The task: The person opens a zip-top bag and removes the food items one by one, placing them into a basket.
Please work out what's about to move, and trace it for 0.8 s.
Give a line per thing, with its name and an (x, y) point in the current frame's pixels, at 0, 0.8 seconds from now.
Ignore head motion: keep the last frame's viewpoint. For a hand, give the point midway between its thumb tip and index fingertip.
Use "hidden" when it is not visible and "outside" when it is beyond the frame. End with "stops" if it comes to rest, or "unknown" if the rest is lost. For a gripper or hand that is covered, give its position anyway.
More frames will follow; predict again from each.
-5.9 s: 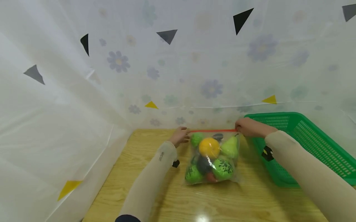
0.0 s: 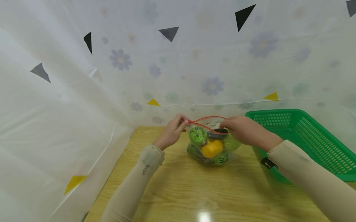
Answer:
left hand: (191, 123) (204, 133)

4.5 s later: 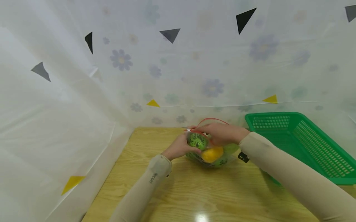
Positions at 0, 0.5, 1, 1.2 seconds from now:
small green striped melon: (197, 141) (197, 141) (210, 131) (217, 129)
right hand: (202, 137) (200, 139) (212, 134) (221, 130)

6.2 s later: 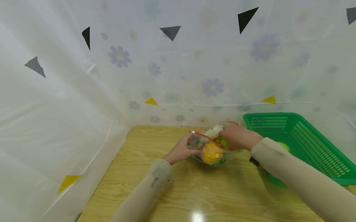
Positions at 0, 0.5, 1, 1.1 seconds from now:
light green pear: (223, 143) (224, 143) (221, 136) (221, 133)
right hand: (225, 144) (225, 144) (221, 134) (221, 132)

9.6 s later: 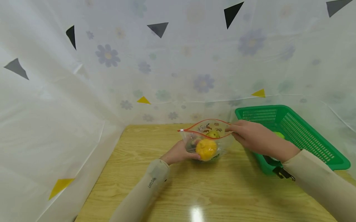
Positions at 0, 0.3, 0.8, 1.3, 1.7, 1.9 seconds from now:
small yellow-orange pumpkin: (206, 149) (206, 149) (206, 149) (204, 151) (205, 145) (207, 139)
right hand: (230, 134) (211, 134) (209, 140) (207, 147) (205, 143) (209, 138)

